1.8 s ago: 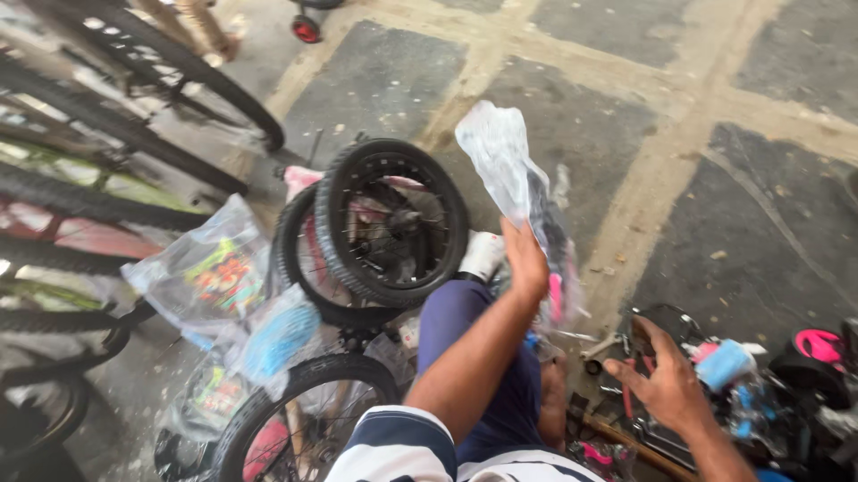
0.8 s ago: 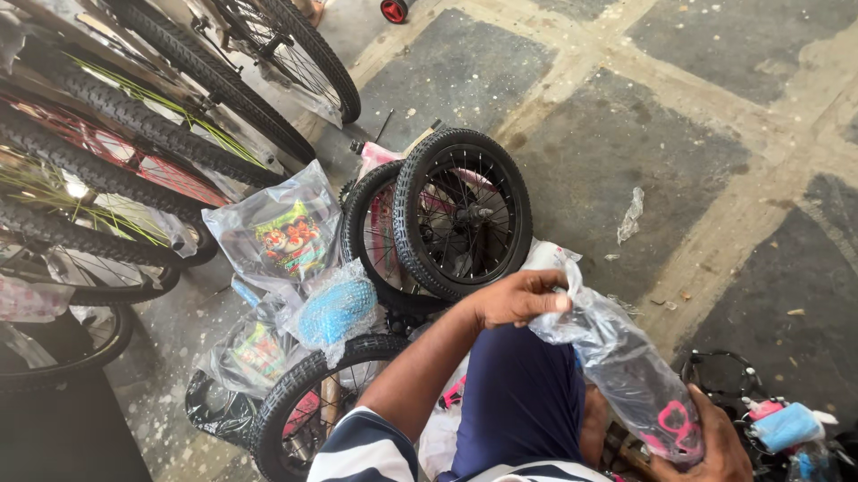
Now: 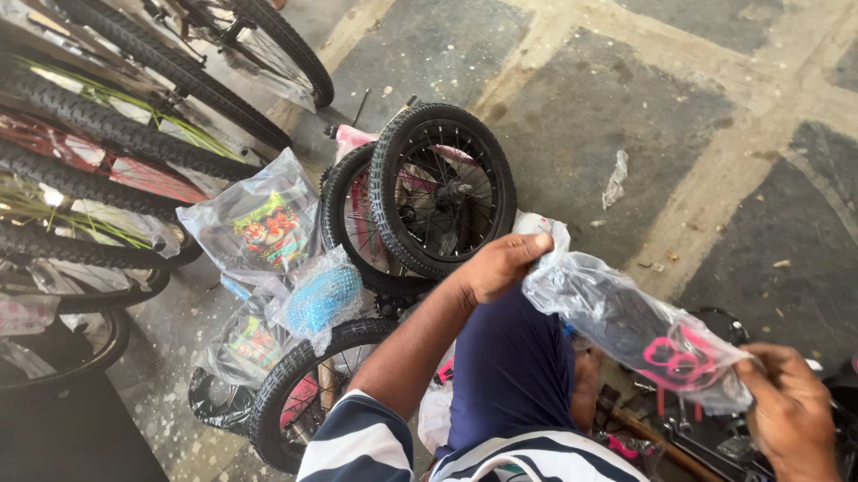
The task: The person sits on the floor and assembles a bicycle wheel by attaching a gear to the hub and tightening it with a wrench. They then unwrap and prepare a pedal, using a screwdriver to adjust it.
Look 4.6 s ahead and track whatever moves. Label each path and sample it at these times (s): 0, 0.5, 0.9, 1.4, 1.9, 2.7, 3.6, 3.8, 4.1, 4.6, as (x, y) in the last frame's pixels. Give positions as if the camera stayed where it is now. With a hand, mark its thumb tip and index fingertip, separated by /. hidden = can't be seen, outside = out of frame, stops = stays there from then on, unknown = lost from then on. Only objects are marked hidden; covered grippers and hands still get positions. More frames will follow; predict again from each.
black and pink mudguard: (635, 331) (563, 223) (624, 272) (650, 300) (618, 224) (620, 222) (607, 229) stops
clear plastic bag of the pink mudguard: (630, 325) (690, 358) (619, 372) stops
left hand: (542, 244)/(554, 269) (449, 176)/(453, 201) (555, 192)/(539, 216) (599, 203)/(595, 214) (613, 210)/(605, 192) (637, 232)/(611, 218) (622, 237)/(605, 220) (621, 237)/(604, 220) (621, 236)/(605, 220) (619, 244)/(605, 225)
right hand: (737, 371)/(735, 366) (739, 414)/(762, 402) (684, 339)/(740, 314) (613, 326)/(684, 288) (647, 356)/(681, 336) (612, 312)/(628, 287) (585, 347)/(592, 336) (585, 355)/(602, 350) (585, 363)/(595, 357) (577, 352)/(589, 345)

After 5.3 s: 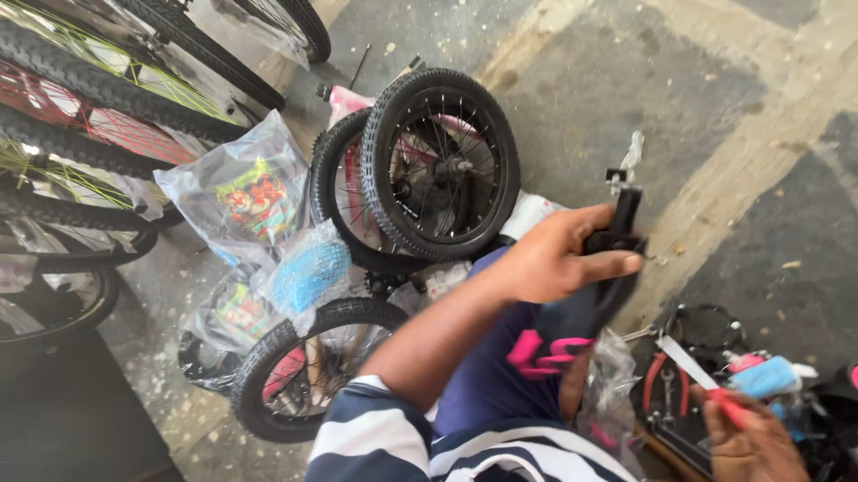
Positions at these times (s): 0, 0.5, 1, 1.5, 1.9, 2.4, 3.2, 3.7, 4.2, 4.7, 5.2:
black and pink mudguard: (583, 301) (506, 344) (506, 350) (503, 357) (505, 357) (506, 355) (502, 357) (499, 354) (491, 377) (499, 371) (506, 365)
red-handled screwdriver: (715, 392) (640, 365) (625, 350) (612, 346) (627, 348) (632, 351) (613, 360) (607, 356) (601, 393) stops
left hand: (626, 267)/(617, 251) (559, 315)/(536, 292) (566, 322)/(539, 306) (561, 324)/(544, 307) (562, 329)/(546, 310) (558, 354)/(551, 303) (553, 346)/(552, 296) (552, 345)/(553, 294) (556, 371)/(550, 315) (546, 349)/(544, 310) (560, 365)/(558, 304)
right hand: (741, 400)/(723, 387) (646, 388)/(652, 360) (628, 372)/(627, 342) (623, 375)/(617, 346) (635, 378)/(621, 346) (641, 389)/(623, 354) (621, 395)/(613, 362) (613, 394)/(599, 365) (613, 404)/(595, 374) unknown

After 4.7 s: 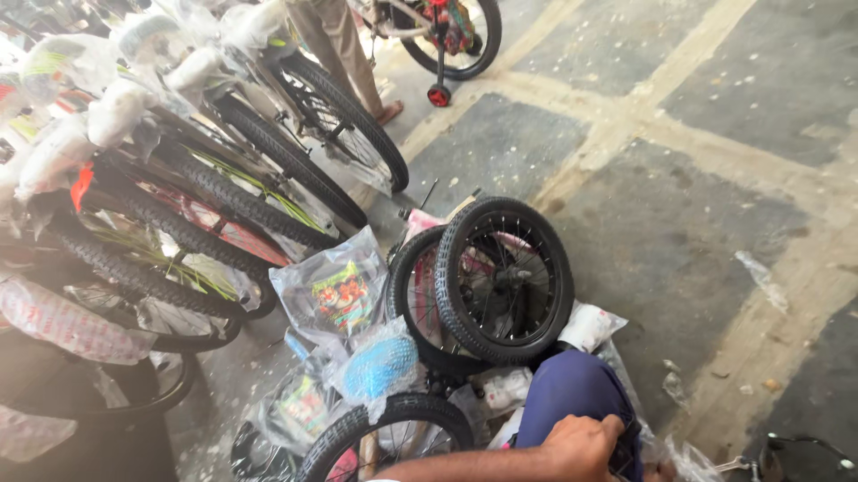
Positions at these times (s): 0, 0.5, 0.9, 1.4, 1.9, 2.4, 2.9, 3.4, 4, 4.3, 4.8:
black and pink mudguard: outside outside (565, 459) (566, 468) (567, 469) (564, 469) (569, 462) (570, 464) (556, 443) (484, 364) (448, 462)
clear plastic bag of the pink mudguard: (684, 462) (684, 462) (684, 462) (684, 462) (684, 462) (684, 462) (684, 462) (684, 462) (684, 462) (684, 462) (719, 473)
red-handled screwdriver: outside outside (690, 468) (691, 476) (674, 479) (662, 472) (702, 470) (683, 466) (704, 459) outside outside
left hand: (618, 476)/(608, 431) outside/(622, 423) (620, 462)/(620, 398) (624, 464)/(614, 421) (622, 465)/(614, 417) (623, 461)/(616, 417) (631, 447)/(620, 424) (626, 446)/(618, 420) (623, 432)/(609, 405) (517, 329)/(503, 320) (481, 394)/(471, 387)

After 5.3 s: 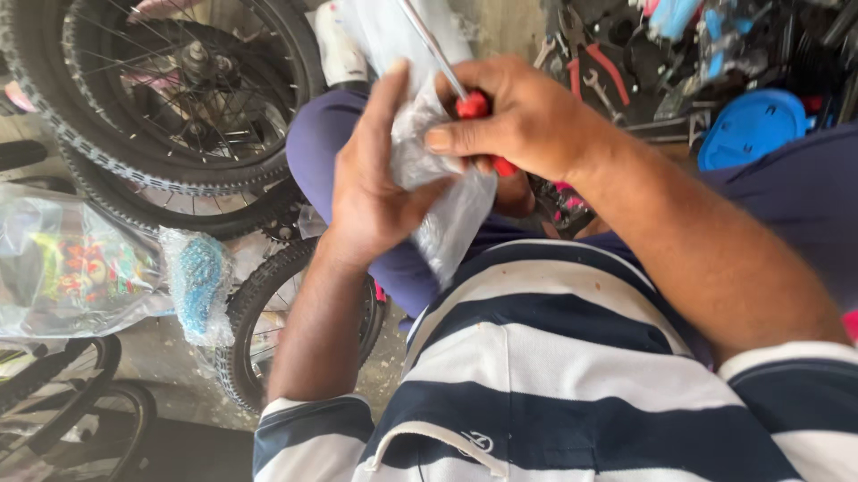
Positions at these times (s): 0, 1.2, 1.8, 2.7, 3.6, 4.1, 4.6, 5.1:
clear plastic bag of the pink mudguard: (432, 161) (315, 225) (346, 229) stops
red-handled screwdriver: (469, 104) hidden (601, 93) (600, 111) (510, 148) (498, 197) (584, 161) (625, 144)
black and blue mudguard: hidden (423, 99) outside (506, 53) (461, 147) (436, 169) (427, 170) (407, 178)
clear plastic bag of the blue mudguard: hidden (409, 88) outside (478, 23) (448, 139) (436, 203) (491, 144) (538, 147)
left hand: (454, 181)/(395, 87) (367, 245)/(354, 236) (397, 119)/(366, 70) (297, 45)/outside (517, 235)/(475, 155) (352, 196)/(365, 151) (340, 186)/(355, 168) (352, 187)/(330, 168)
right hand: (446, 133)/(431, 116) (448, 133)/(450, 122) (587, 75)/(575, 56) (588, 107)/(563, 93) (460, 195)/(450, 101) (453, 224)/(446, 125) (558, 170)/(555, 138) (633, 170)/(633, 146)

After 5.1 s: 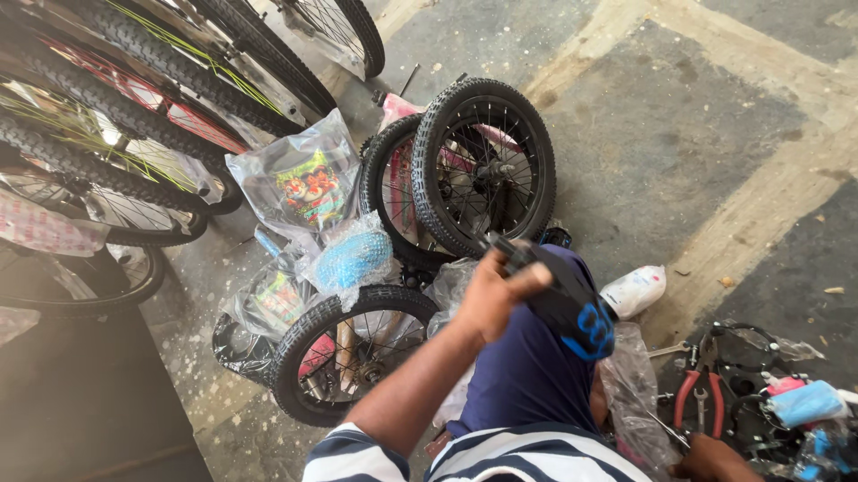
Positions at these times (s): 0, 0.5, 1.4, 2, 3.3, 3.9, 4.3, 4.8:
red-handled screwdriver: (681, 442) (724, 426) (638, 376) (638, 391) (634, 407) (616, 409) stops
black and blue mudguard: (563, 301) (558, 313) (532, 352) (543, 356) (550, 350) (548, 353) stops
left hand: (540, 272)/(531, 252) (566, 274)/(567, 256) (587, 354)/(571, 328) (589, 355)/(574, 336) (577, 370)/(583, 328) (577, 370)/(581, 328) (575, 372)/(583, 332) (581, 367)/(583, 330)
right hand: (674, 467)/(684, 450) (704, 433)/(712, 397) (646, 403)/(646, 374) (644, 415)/(642, 386) (651, 435)/(637, 404) (623, 425)/(621, 397) (637, 433)/(628, 404) (612, 406)/(616, 398)

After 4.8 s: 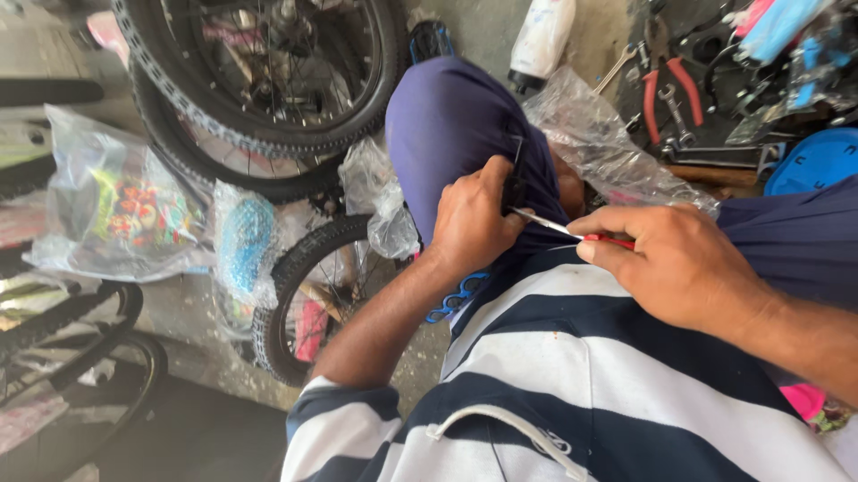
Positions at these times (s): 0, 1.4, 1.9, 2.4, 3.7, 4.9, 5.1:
red-handled screwdriver: (587, 238) hidden hidden (758, 146) stops
black and blue mudguard: (476, 261) (663, 71) (672, 50) stops
clear plastic bag of the blue mudguard: (610, 150) (610, 150) (606, 110) (701, 47) hidden hidden hidden
short black mudguard: hidden hidden hidden hidden outside (610, 42) (624, 10)
left hand: (529, 212)/(507, 174) (456, 117)/(443, 91) (490, 65)/(474, 34) (554, 44)/(566, 22) (406, 1)/outside (550, 55)/outside (569, 83)/outside
right hand: (575, 250)/(576, 230) (632, 133)/(707, 68) (626, 116)/(617, 105) (650, 113)/(641, 83) (620, 173)/(625, 133) (590, 124)/(668, 58) (583, 116)/(670, 53)

